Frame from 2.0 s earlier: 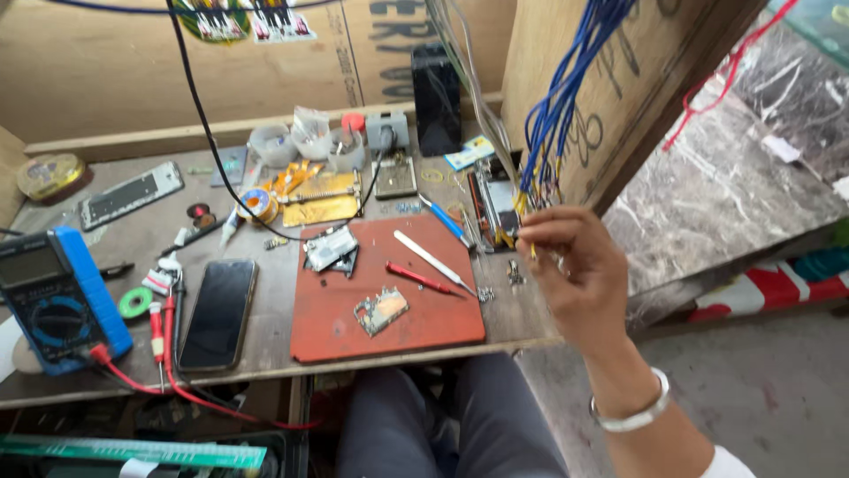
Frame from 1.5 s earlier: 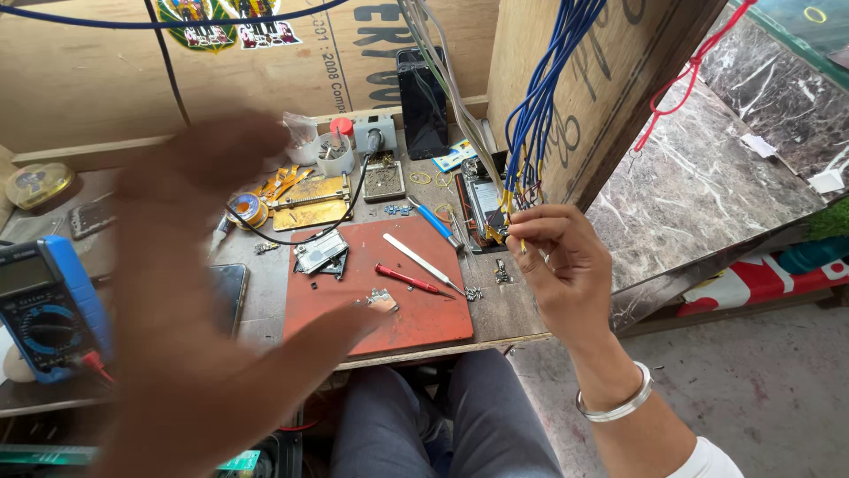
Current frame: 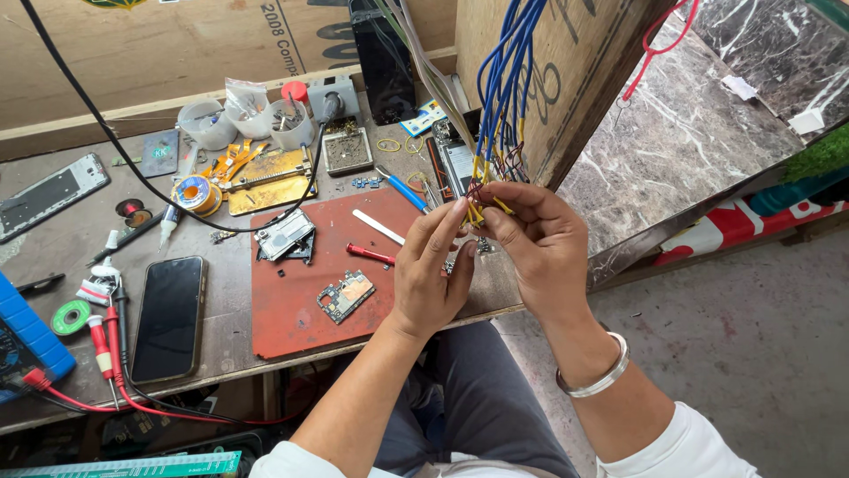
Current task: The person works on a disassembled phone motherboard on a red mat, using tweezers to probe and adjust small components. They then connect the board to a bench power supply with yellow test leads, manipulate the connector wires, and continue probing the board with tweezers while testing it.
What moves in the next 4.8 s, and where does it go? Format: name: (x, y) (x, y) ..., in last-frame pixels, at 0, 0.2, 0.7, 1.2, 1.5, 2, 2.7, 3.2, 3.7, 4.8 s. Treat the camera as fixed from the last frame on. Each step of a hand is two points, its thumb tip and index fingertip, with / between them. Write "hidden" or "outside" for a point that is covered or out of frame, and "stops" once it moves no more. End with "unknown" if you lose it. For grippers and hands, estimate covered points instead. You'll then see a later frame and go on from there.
blue test leads with yellow connectors: (496, 119) (501, 120) (501, 122) (501, 125) (499, 128) (497, 120) (499, 109) (509, 82) (542, 99) (506, 127)
left hand: (469, 243)/(464, 200) (477, 243)/(471, 201) (484, 251)/(484, 213) (481, 249)/(467, 212) (479, 250)/(462, 214) (479, 250)/(465, 218) (484, 262)/(477, 225) (489, 265)/(485, 218) (521, 273)/(503, 217) (465, 232)/(496, 191)
right hand: (495, 211)/(493, 189) (501, 210)/(502, 188) (507, 208)/(510, 188) (507, 203)/(515, 184) (506, 206)/(516, 187) (497, 210)/(506, 194) (550, 198)/(545, 174) (576, 196)/(591, 180) (572, 261)/(582, 235) (550, 200)/(552, 148)

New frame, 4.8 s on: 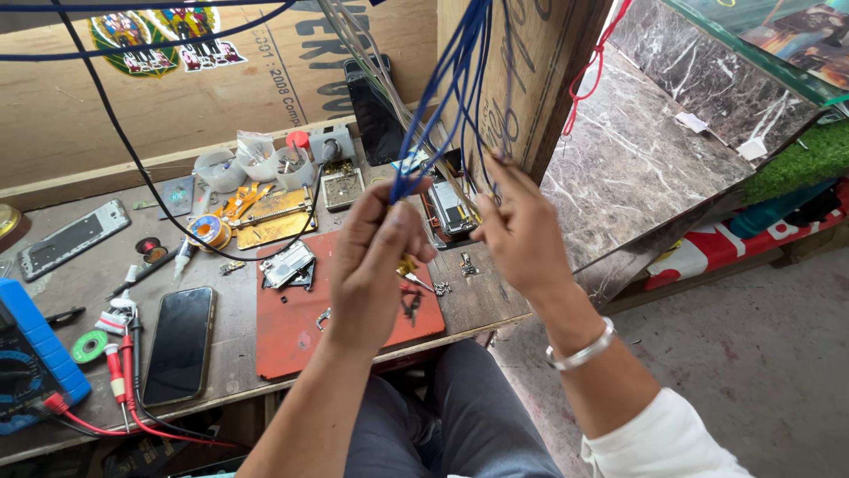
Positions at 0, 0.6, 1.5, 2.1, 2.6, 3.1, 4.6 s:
blue test leads with yellow connectors: (424, 139) (462, 146) (450, 150) (460, 157) (457, 158) stops
left hand: (402, 208)/(425, 183) (487, 222)/(484, 198) (472, 224)/(463, 202) (494, 240)/(500, 228) (490, 240)/(492, 235) (493, 238)/(495, 232) (485, 239)/(493, 232)
right hand: (480, 198)/(481, 161) (524, 256)/(526, 202) (519, 282)/(519, 271) (508, 267)/(497, 264) (503, 256)/(515, 236) (508, 249)/(523, 243) (488, 250)/(504, 250)

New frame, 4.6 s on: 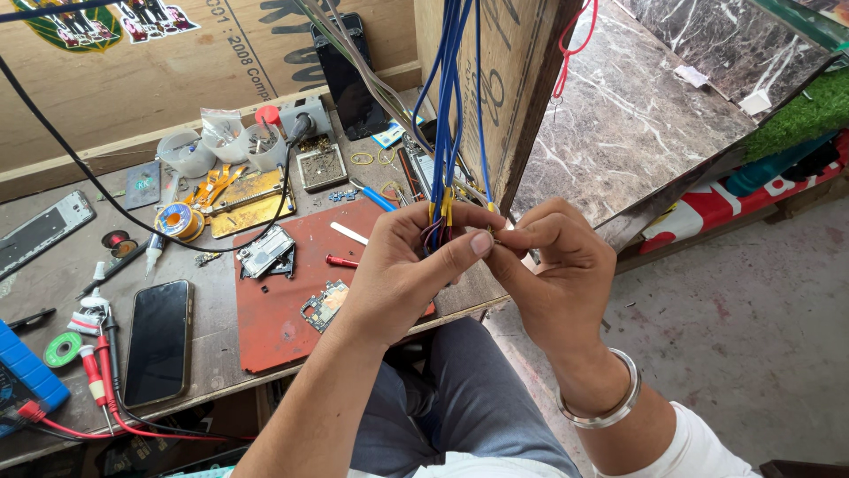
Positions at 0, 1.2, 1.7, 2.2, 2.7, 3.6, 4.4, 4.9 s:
blue test leads with yellow connectors: (444, 139) (408, 132) (400, 145) (395, 161) (402, 147) (489, 149) (505, 154) (475, 138)
left hand: (486, 237)/(493, 227) (434, 235)/(441, 233) (427, 249)/(435, 249) (418, 252)/(427, 251) (427, 242)/(434, 243) (447, 221)/(406, 164) (507, 239)/(485, 213) (489, 233)/(467, 214)
right hand: (488, 246)/(506, 246) (520, 197)/(510, 182) (468, 204)/(438, 167) (464, 220)/(448, 177) (463, 213)/(459, 165) (538, 289)/(507, 229) (538, 292)/(506, 211) (552, 253)/(540, 206)

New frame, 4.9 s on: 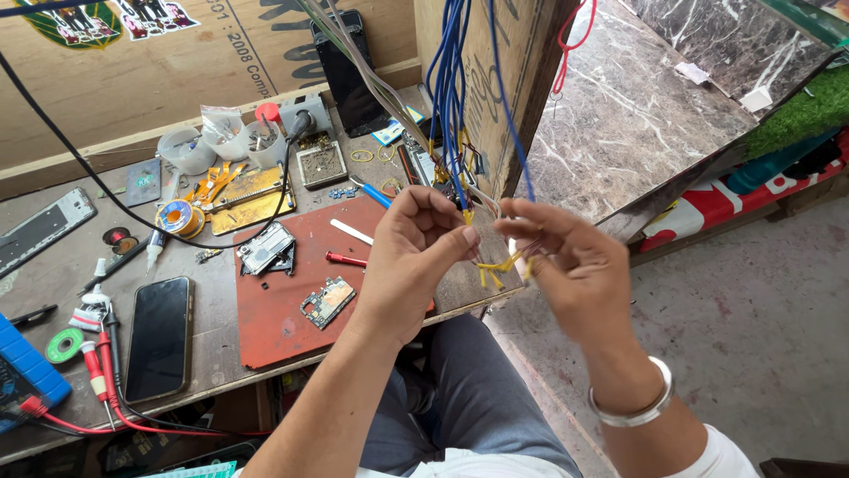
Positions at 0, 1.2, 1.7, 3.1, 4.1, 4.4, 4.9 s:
blue test leads with yellow connectors: (455, 139) (446, 148) (446, 150) (444, 154) (445, 153) (442, 150) (442, 157)
left hand: (469, 231)/(449, 212) (470, 284)/(473, 251) (483, 277)/(480, 254) (478, 274)/(467, 257) (462, 307)/(450, 292) (438, 284)/(429, 270) (444, 289)/(436, 275)
right hand: (532, 250)/(519, 205) (488, 284)/(491, 265) (511, 275)/(512, 253) (514, 275)/(517, 256) (466, 238)/(461, 217) (490, 243)/(492, 229) (491, 273)/(495, 267)

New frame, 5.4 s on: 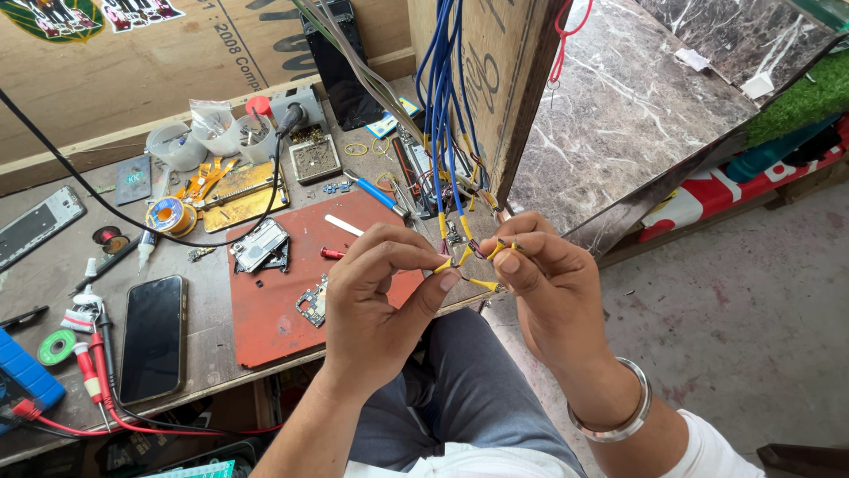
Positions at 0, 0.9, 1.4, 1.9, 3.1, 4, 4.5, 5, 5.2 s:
blue test leads with yellow connectors: (443, 139) (444, 141) (432, 141) (414, 141) (461, 134) (469, 134) stops
left hand: (451, 278)/(443, 263) (446, 275)/(438, 263) (411, 251)/(431, 245) (389, 251)/(398, 237) (488, 280)/(481, 254) (524, 248)/(531, 232) (495, 268)/(493, 254) (500, 273)/(491, 267) (500, 275)/(491, 271)
right hand: (503, 261)/(494, 250) (472, 281)/(487, 270) (462, 316)/(451, 308) (496, 216)/(513, 197) (567, 267)/(556, 253) (525, 271)/(529, 243) (517, 263)/(541, 251) (514, 269)/(538, 259) (513, 269)/(532, 262)

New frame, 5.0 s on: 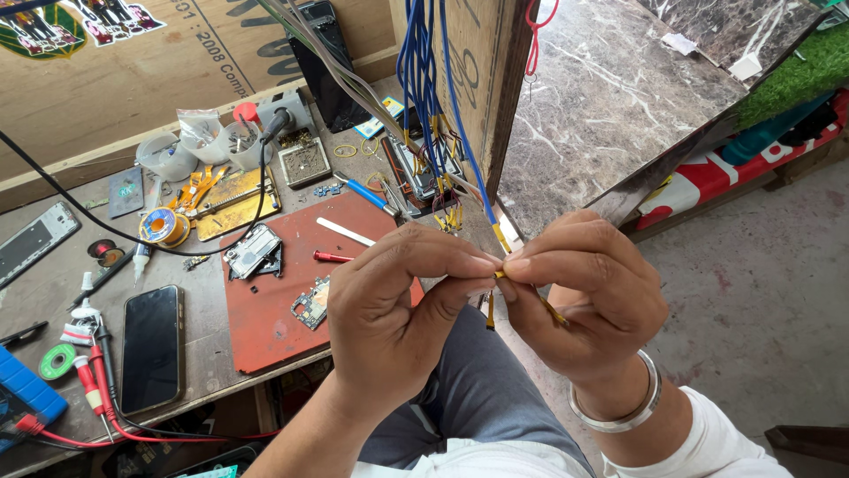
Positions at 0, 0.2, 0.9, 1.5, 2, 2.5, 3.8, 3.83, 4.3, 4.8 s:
blue test leads with yellow connectors: (451, 139) (449, 140) (444, 138) (442, 136) (434, 135) (430, 134) (429, 139) (430, 139) (427, 137) (443, 137)
left hand: (483, 274)/(474, 269) (483, 276)/(474, 273) (471, 266)/(465, 253) (473, 254)/(469, 245) (462, 242)/(463, 225) (461, 233)/(456, 225) (468, 243)/(465, 239) (467, 242)/(464, 239) (456, 237)/(450, 229) (377, 244)/(355, 219)
right hand: (499, 269)/(521, 259) (497, 269)/(515, 262) (490, 262)/(505, 248) (491, 254)/(502, 243) (489, 245)/(493, 227) (478, 248)/(483, 235) (487, 251)/(484, 244) (487, 251)/(483, 244) (482, 247)/(475, 234) (514, 227)/(514, 222)

